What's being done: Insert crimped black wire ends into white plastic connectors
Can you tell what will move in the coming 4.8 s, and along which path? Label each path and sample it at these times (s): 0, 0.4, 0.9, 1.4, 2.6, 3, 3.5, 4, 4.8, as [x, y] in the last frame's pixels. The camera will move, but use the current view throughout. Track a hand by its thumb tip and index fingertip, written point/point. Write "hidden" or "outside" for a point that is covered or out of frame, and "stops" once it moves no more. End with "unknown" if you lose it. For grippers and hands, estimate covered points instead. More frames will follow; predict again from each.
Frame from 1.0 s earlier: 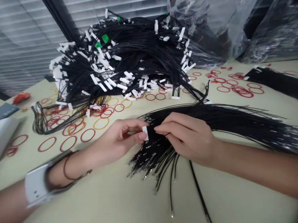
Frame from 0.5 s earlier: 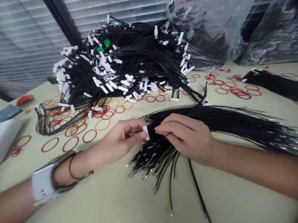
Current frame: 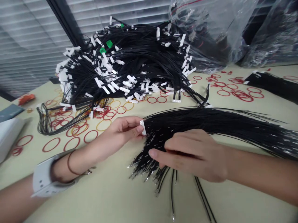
few crimped black wires: [177, 152] [170, 137] [165, 134] [166, 133] [165, 134] [166, 134] [163, 136] [165, 133] hidden
left hand: [146, 127]/[151, 128] [146, 128]/[149, 129] [146, 128]/[150, 130] [146, 129]/[148, 134] [146, 130]/[149, 135] [147, 130]/[151, 133] [147, 130]/[151, 135] [148, 133]/[151, 135] [146, 127]/[149, 132]
right hand: [164, 153]/[153, 152] [165, 131]/[154, 125] [166, 134]/[161, 138] [168, 133]/[167, 136] [168, 136]/[166, 139] [169, 136]/[168, 139] [169, 139]/[167, 143] [166, 134]/[165, 137] [191, 147]/[177, 147]

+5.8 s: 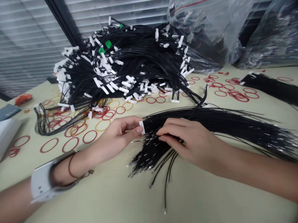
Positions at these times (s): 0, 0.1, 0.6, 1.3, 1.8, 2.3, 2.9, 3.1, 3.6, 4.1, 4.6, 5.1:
white connector with black wires: [142, 128] [142, 128] [141, 126] [140, 124] [140, 125] [140, 126] [146, 134] [147, 133] [146, 131] [145, 130] [146, 131] [147, 133]
few crimped black wires: [159, 136] [159, 134] [162, 129] [167, 125] [168, 126] [167, 126] [163, 133] [164, 130] [162, 131] [161, 135] stops
left hand: [146, 128]/[151, 129] [147, 128]/[151, 130] [146, 126]/[150, 131] [144, 126]/[147, 128] [143, 126]/[147, 128] [144, 127]/[146, 130] [149, 136]/[154, 136] [150, 134]/[156, 134] [148, 131]/[152, 132] [148, 131]/[152, 133] [149, 131]/[153, 133] [150, 134]/[154, 134]
right hand: [164, 136]/[161, 139] [162, 134]/[162, 138] [166, 131]/[167, 135] [170, 125]/[169, 128] [171, 124]/[170, 128] [172, 124]/[170, 127] [168, 132]/[166, 135] [170, 129]/[166, 134] [169, 132]/[165, 135] [167, 137]/[164, 140] stops

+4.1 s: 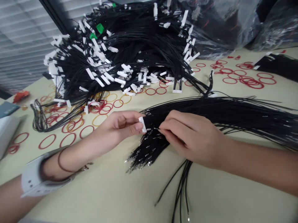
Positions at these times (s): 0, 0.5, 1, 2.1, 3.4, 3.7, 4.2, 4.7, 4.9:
white connector with black wires: [142, 125] [143, 125] [145, 127] [146, 131] [143, 125] [143, 126] [147, 128] stops
few crimped black wires: [160, 129] [161, 129] [160, 130] [158, 134] [164, 124] [162, 125] [160, 128] [164, 127] [162, 125]
left hand: [146, 125]/[149, 128] [146, 126]/[151, 127] [147, 128]/[152, 129] [149, 133]/[152, 132] [148, 126]/[149, 129] stops
right hand: [166, 131]/[164, 134] [165, 130]/[164, 133] [164, 131]/[162, 133] [164, 134]/[161, 139] [170, 122]/[168, 129] [168, 124]/[165, 128] [168, 125]/[163, 130] [169, 128]/[157, 125] [167, 128]/[157, 123]

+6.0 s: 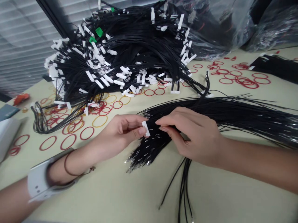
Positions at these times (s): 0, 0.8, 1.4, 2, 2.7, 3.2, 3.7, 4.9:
white connector with black wires: [146, 129] [145, 126] [143, 123] [143, 123] [142, 122] [143, 124] [147, 130] [146, 128]
crimped black wire: hidden hidden hidden [166, 122] [162, 129] [159, 122] [156, 129] [157, 128]
left hand: [149, 130]/[152, 133] [148, 127]/[151, 131] [146, 123]/[150, 124] [146, 124]/[148, 126] [145, 122]/[148, 122] [148, 125]/[149, 128] [149, 131]/[152, 133] [148, 129]/[152, 132]
right hand: [170, 126]/[158, 128] [168, 115]/[163, 115] [179, 127]/[176, 125] [171, 120]/[171, 123] [168, 127]/[164, 128] [169, 122]/[163, 124] [171, 129]/[161, 132] [163, 131]/[162, 132]

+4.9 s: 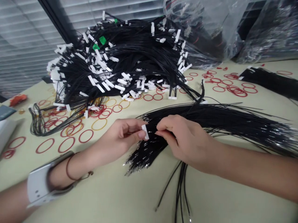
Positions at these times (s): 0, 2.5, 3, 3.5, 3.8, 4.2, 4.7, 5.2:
white connector with black wires: [145, 132] hidden outside hidden hidden hidden hidden hidden
white connector with black wires: hidden hidden hidden hidden hidden [194, 69] [198, 4] hidden
bundle of crimped black wires: [212, 118] [206, 114] [209, 112] [199, 112] [198, 112] [205, 112] [199, 114] [201, 117]
left hand: [148, 133]/[151, 136] [208, 120]/[208, 102] [213, 120]/[211, 102] [177, 205]/[224, 205] [162, 191]/[196, 183] [163, 188]/[181, 177] [153, 194]/[171, 191] [126, 123]/[124, 96]

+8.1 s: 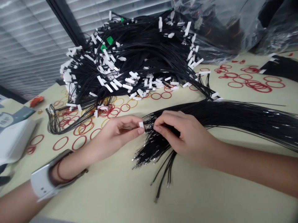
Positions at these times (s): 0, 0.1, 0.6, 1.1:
white connector with black wires: [142, 126] [142, 127] [144, 131] [147, 135]
left hand: [144, 129]/[147, 129] [145, 130]/[147, 130] [146, 133]/[150, 133] [148, 139]/[154, 137]
right hand: [158, 126]/[157, 131] [158, 127]/[157, 132] [160, 127]/[158, 133] [163, 132]/[159, 138]

